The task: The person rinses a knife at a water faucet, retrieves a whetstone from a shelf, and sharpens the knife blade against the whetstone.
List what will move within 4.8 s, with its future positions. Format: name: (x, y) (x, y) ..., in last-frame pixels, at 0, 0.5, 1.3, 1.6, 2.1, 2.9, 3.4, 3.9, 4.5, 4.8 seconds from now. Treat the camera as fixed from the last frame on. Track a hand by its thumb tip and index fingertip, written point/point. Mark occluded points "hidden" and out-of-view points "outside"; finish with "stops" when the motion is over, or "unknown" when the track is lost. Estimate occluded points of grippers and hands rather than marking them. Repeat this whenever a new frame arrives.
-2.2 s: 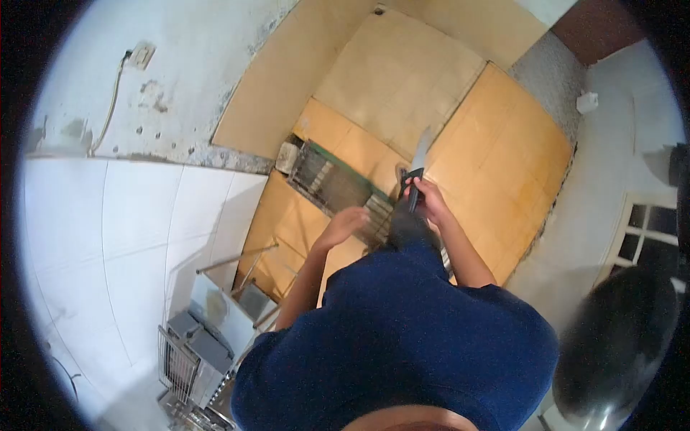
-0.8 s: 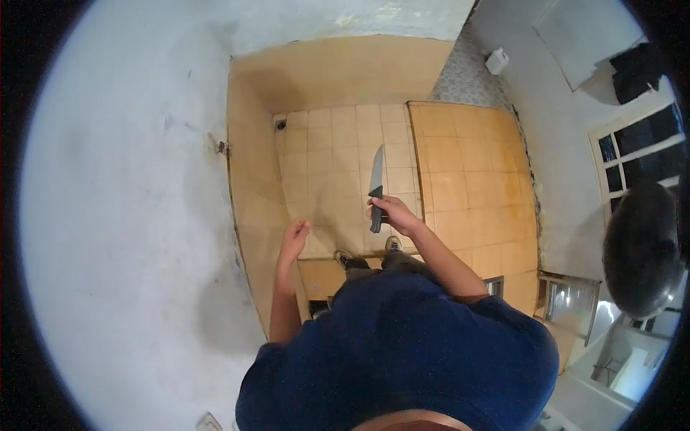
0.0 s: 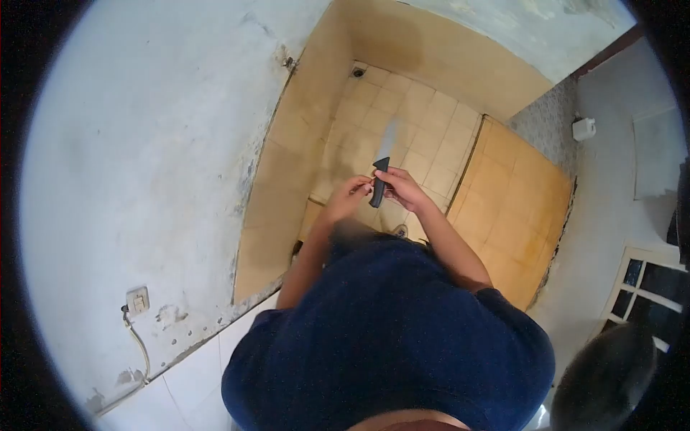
black-handled kitchen knife: (383, 159) (375, 164) (394, 122) (427, 75) (475, 50) (331, 13) (319, 19) stops
small metal faucet handle: (289, 62) (289, 62) (289, 62) (283, 44) (289, 33) (278, 36) (292, 28) (290, 27) stops
left hand: (368, 186)/(372, 183) (324, 182)/(326, 179) (317, 79)/(311, 80) outside outside (282, 1)/(280, 0) (285, 2)/(286, 2) (285, 4)/(282, 8) stops
right hand: (379, 172)/(376, 179) (371, 176)/(364, 183) (391, 136)/(383, 149) (423, 88)/(415, 104) (473, 58)/(461, 84) (328, 18)/(328, 33) (318, 21)/(315, 37) stops

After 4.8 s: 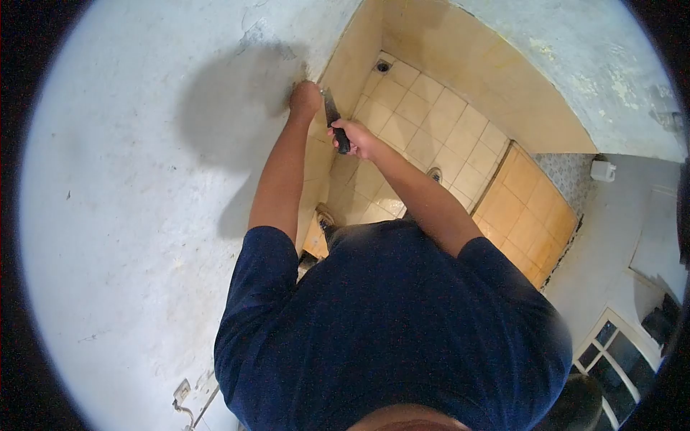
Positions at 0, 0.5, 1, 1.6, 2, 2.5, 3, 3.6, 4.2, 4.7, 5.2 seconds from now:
small metal faucet handle: (314, 89) (313, 89) (313, 90) (296, 95) stops
left hand: (317, 87)/(312, 92) (318, 88)/(312, 91) (318, 84)/(312, 91) (332, 102)/(337, 109) (329, 96)/(332, 100) (329, 96)/(333, 101) (336, 106)/(336, 110) (329, 115)/(333, 121) (326, 123)/(329, 127) (329, 121)/(329, 123) (327, 111)/(326, 113)
right hand: (333, 123)/(330, 134) (335, 124)/(330, 135) (335, 123)/(330, 134) (341, 119)/(336, 130) (339, 120)/(335, 132) (336, 118)/(335, 131) (332, 133)/(345, 135) (328, 101)/(325, 103) (320, 106)/(317, 109) (318, 103)/(315, 109) (326, 105)/(330, 108)

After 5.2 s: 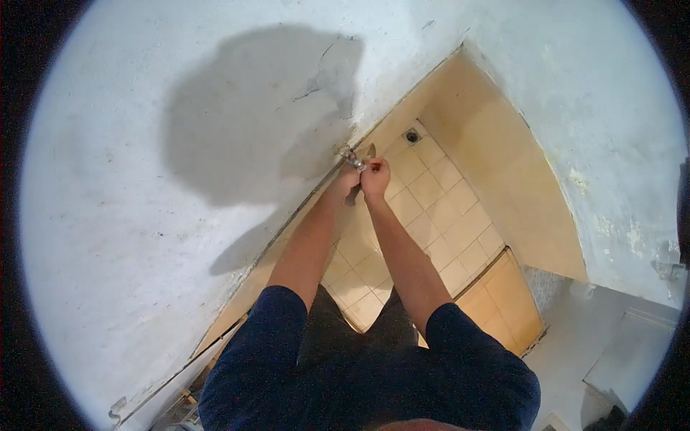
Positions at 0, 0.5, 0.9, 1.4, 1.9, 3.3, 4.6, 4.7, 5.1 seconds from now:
black-handled kitchen knife: (360, 176) (363, 180) (355, 182) (356, 197) (349, 210) (361, 187) (392, 207) (396, 208) (378, 199)
left hand: (365, 164)/(362, 164) (359, 174)/(361, 175) (352, 177)/(361, 177) (348, 192)/(355, 188) (342, 208)/(350, 203) (358, 208)/(355, 198) (364, 162)/(365, 162) (362, 154)/(367, 160) (338, 172)/(344, 179)
right hand: (368, 158)/(370, 161) (365, 175)/(364, 178) (356, 173)/(356, 173) (355, 173)/(355, 175) (349, 177)/(349, 178) (358, 177)/(360, 183) (391, 200)/(392, 199) (396, 202)/(396, 201) (376, 193)/(377, 193)

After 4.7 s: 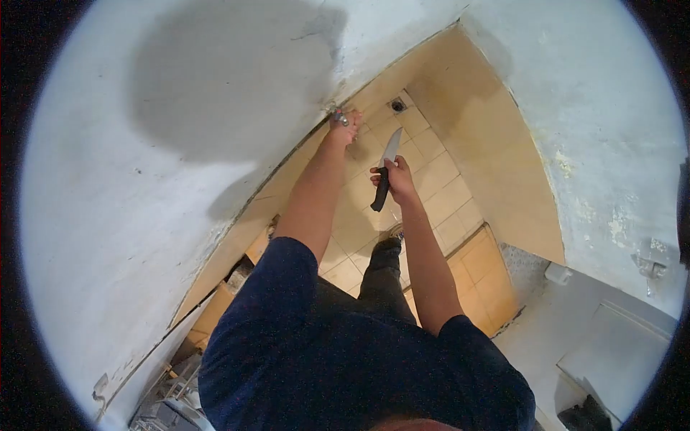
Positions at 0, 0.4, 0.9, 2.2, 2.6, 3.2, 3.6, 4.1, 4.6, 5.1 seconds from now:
black-handled kitchen knife: (386, 166) (367, 156) (350, 141) (352, 154) (356, 161) (381, 177) (388, 199) (375, 232) (387, 225) (406, 223)
left hand: (353, 110)/(357, 116) (326, 125)/(333, 133) (343, 116)/(337, 128) (338, 119)/(334, 117) (339, 118)/(339, 113) (373, 170)/(373, 179) (379, 169)/(376, 173) (358, 167)/(356, 171) (365, 181)/(365, 187) (310, 177)/(324, 184)
right hand: (386, 160)/(386, 159) (365, 149)/(367, 149) (348, 137)/(345, 135) (349, 154)/(350, 149) (353, 163)/(354, 158) (383, 176)/(382, 179) (387, 200)/(390, 203) (374, 233)/(377, 236) (386, 237)/(396, 228) (411, 239)/(420, 228)

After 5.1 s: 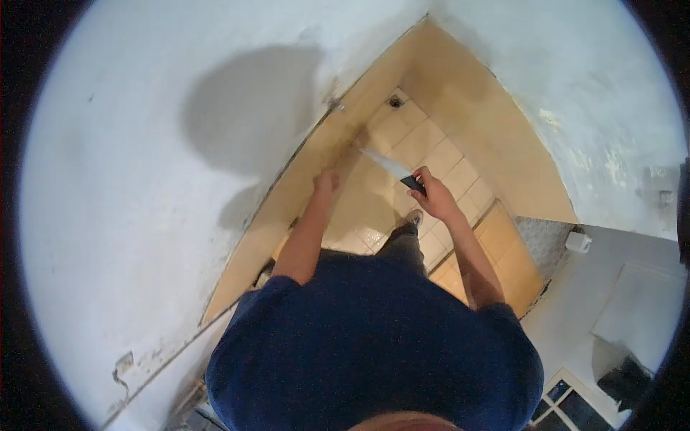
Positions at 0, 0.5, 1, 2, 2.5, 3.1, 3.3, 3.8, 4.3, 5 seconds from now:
black-handled kitchen knife: (405, 178) (461, 171) (453, 210) (424, 309) (404, 363) (387, 412) (387, 416) (420, 430) outside outside
left hand: (323, 165)/(336, 169) (447, 164)/(457, 176) (443, 230)/(444, 227) (405, 302)/(409, 291) (398, 356)/(403, 354) (388, 408)/(391, 406) (390, 414)/(392, 412) (427, 427)/(427, 426) outside outside
right hand: (412, 190)/(418, 180) (464, 169)/(464, 166) (441, 219)/(441, 218) (428, 322)/(436, 317) (407, 370)/(410, 367) (384, 420)/(384, 419) (382, 423)/(381, 423) outside outside outside

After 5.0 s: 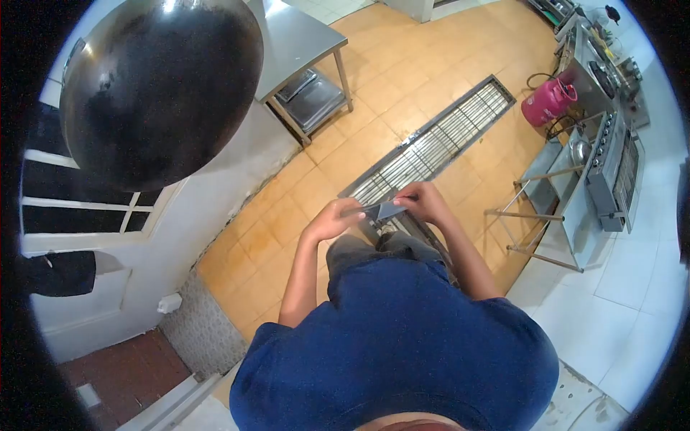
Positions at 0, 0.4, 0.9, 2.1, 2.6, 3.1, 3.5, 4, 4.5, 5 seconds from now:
black-handled kitchen knife: (377, 210) (378, 181) (344, 93) outside outside outside outside outside outside outside
left hand: (363, 217)/(361, 215) (362, 187)/(362, 184) (324, 95)/(323, 94) (372, 3)/(365, 4) outside outside outside outside outside outside
right hand: (396, 203)/(399, 200) (397, 172)/(400, 170) (362, 88)/(367, 88) outside outside outside outside outside outside outside

